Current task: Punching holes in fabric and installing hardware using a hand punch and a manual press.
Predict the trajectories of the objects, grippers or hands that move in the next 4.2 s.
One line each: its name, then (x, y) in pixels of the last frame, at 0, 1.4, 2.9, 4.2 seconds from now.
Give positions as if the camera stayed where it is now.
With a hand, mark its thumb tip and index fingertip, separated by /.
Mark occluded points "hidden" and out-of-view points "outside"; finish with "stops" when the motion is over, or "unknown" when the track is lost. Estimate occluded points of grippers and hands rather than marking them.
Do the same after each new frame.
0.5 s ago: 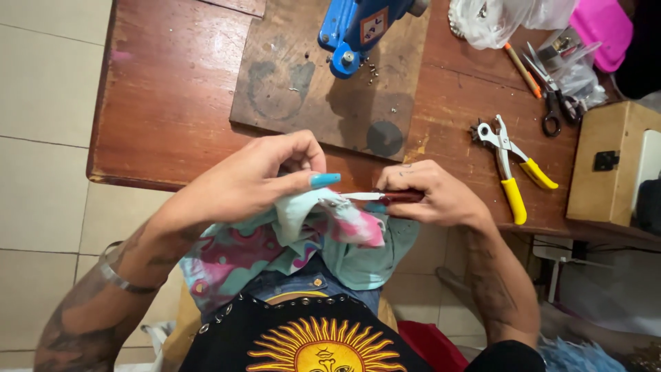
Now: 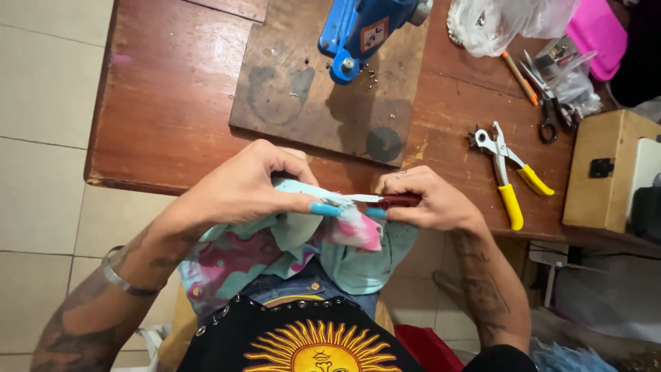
light blue and pink patterned fabric: (308, 238) (329, 230) (329, 236) (314, 224)
red-handled needle-nose pliers: (382, 199) (434, 128) stops
small translucent plastic bag of hardware: (482, 25) (487, 1) (458, 7) (426, 28)
left hand: (326, 210)/(313, 207) (323, 209)/(312, 217) (317, 226)/(310, 230) (335, 202)/(332, 204)
right hand: (374, 211)/(400, 210) (480, 36)/(504, 15) (466, 15)/(469, 18) (350, 201)/(351, 201)

